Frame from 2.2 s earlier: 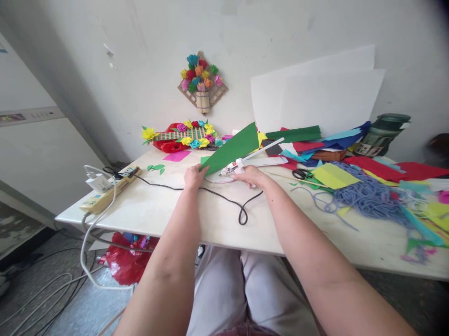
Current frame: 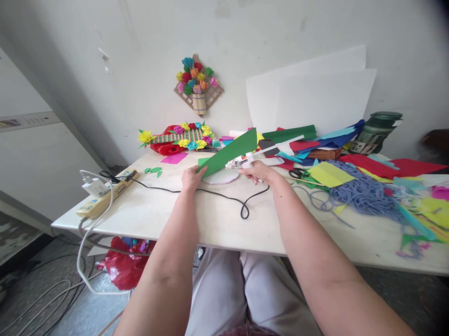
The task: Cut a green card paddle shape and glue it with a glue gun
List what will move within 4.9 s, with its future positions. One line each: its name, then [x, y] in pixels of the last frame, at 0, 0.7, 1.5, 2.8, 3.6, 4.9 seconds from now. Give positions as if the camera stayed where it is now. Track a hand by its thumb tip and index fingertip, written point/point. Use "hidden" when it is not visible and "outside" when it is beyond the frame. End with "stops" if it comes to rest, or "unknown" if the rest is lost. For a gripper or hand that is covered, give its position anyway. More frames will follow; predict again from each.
green card sheet: [227, 154] [221, 163] stops
white hot glue gun: [243, 161] [240, 151] [241, 154] [240, 156] stops
left hand: [207, 167]/[202, 173] [212, 171]/[206, 175] [214, 174]/[209, 177] [217, 176]/[215, 177] [217, 177]/[215, 176] [223, 181]/[221, 173]
right hand: [238, 172]/[246, 174] [235, 158]/[232, 156] [234, 162]/[233, 159] [231, 163]/[231, 161] [230, 163]/[230, 164] [228, 165]/[229, 164]

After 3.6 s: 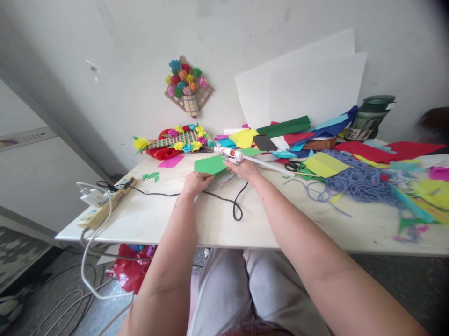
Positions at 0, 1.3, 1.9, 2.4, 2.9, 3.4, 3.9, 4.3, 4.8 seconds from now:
left hand: [212, 177]/[211, 177] [219, 181]/[217, 173] [223, 184]/[219, 169] [215, 184]/[205, 169] [216, 186]/[205, 172] [216, 185]/[209, 173] [219, 186]/[211, 176] [221, 182]/[211, 177] [212, 177]/[207, 171]

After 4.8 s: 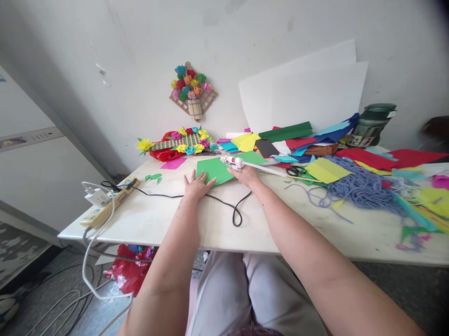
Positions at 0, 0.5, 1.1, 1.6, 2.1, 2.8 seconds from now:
left hand: [214, 180]/[209, 174] [217, 180]/[207, 174] [221, 185]/[208, 176] [222, 188]/[211, 178] [223, 189]/[212, 180] [226, 188]/[215, 176]

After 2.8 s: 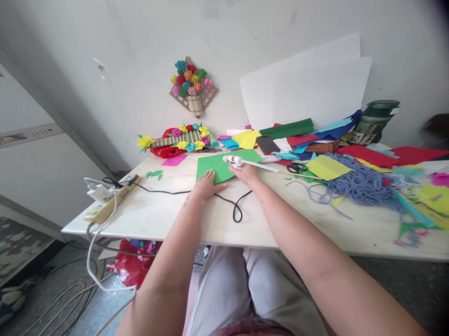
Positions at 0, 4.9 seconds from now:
left hand: [227, 185]/[215, 173] [236, 184]/[232, 174]

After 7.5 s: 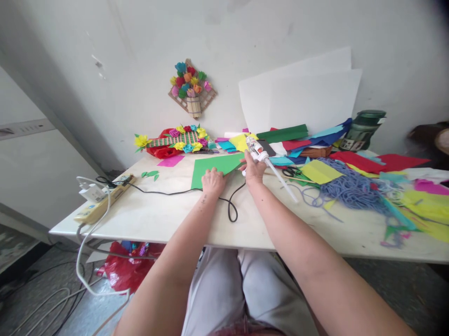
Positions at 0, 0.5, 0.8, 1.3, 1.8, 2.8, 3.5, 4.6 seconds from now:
green card sheet: [220, 165] [219, 155] [220, 155] [224, 154] [226, 157] [222, 153] stops
white hot glue gun: [257, 149] [258, 149] [252, 156] [251, 157] [250, 157] [235, 167] [242, 161] [232, 167]
left hand: [228, 174]/[222, 177] [216, 168]/[214, 177] [216, 168]/[213, 179] [216, 169]/[211, 179] [212, 169]/[209, 177] [211, 170]/[206, 178] stops
right hand: [246, 151]/[247, 151] [248, 151]/[247, 154] [242, 160]/[243, 163] [242, 164]/[246, 165] [241, 165]/[245, 166] [229, 174]/[235, 177] [236, 169]/[240, 171] [227, 176]/[233, 179]

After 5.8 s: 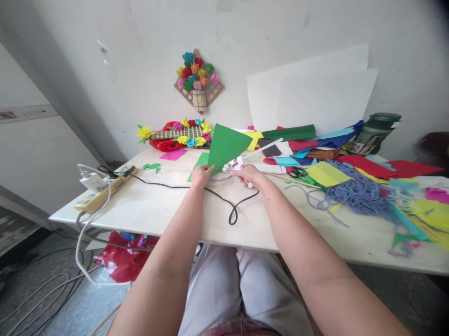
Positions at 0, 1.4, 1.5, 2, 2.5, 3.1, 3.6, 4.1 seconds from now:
white hot glue gun: [236, 164] [242, 162] [242, 162] [244, 161] [244, 161] [241, 162] [259, 150] [281, 140]
right hand: [230, 173]/[237, 176] [234, 171]/[243, 173] [235, 170]/[243, 172] [236, 169]/[243, 172] [236, 169]/[243, 172] [235, 171]/[242, 172] [250, 157]/[251, 160] [274, 140]/[268, 147]

